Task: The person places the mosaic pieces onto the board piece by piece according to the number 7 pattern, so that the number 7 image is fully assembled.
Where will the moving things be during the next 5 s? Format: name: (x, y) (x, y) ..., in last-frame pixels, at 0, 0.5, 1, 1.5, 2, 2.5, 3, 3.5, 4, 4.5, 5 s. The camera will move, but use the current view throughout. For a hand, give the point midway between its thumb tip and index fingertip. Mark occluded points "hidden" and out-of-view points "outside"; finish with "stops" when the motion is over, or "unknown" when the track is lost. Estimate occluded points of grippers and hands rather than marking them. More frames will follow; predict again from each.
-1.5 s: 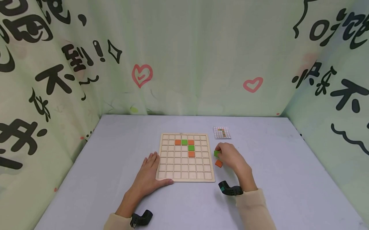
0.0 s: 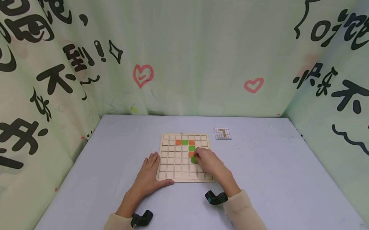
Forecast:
right hand: (198, 157) (197, 159) (198, 159) (198, 159) (197, 158) (197, 158) (204, 157) (216, 158) (222, 161) (222, 162) (221, 159)

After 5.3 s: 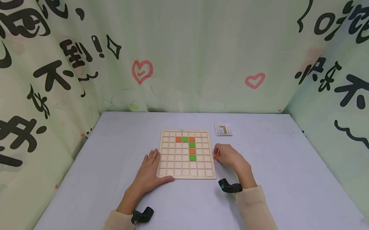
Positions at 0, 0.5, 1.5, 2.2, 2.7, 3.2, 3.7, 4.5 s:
orange square mosaic tile: (216, 155) (215, 154) (214, 154) (203, 155) (199, 159) (199, 161) stops
right hand: (220, 155) (218, 154) (217, 153) (206, 155) (203, 158) (203, 159) stops

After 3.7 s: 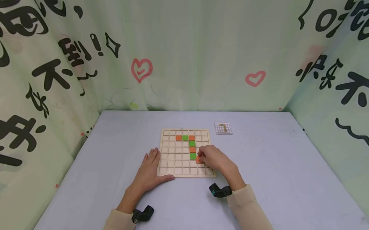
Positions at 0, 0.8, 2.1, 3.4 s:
right hand: (203, 158) (203, 160) (196, 160) (197, 161)

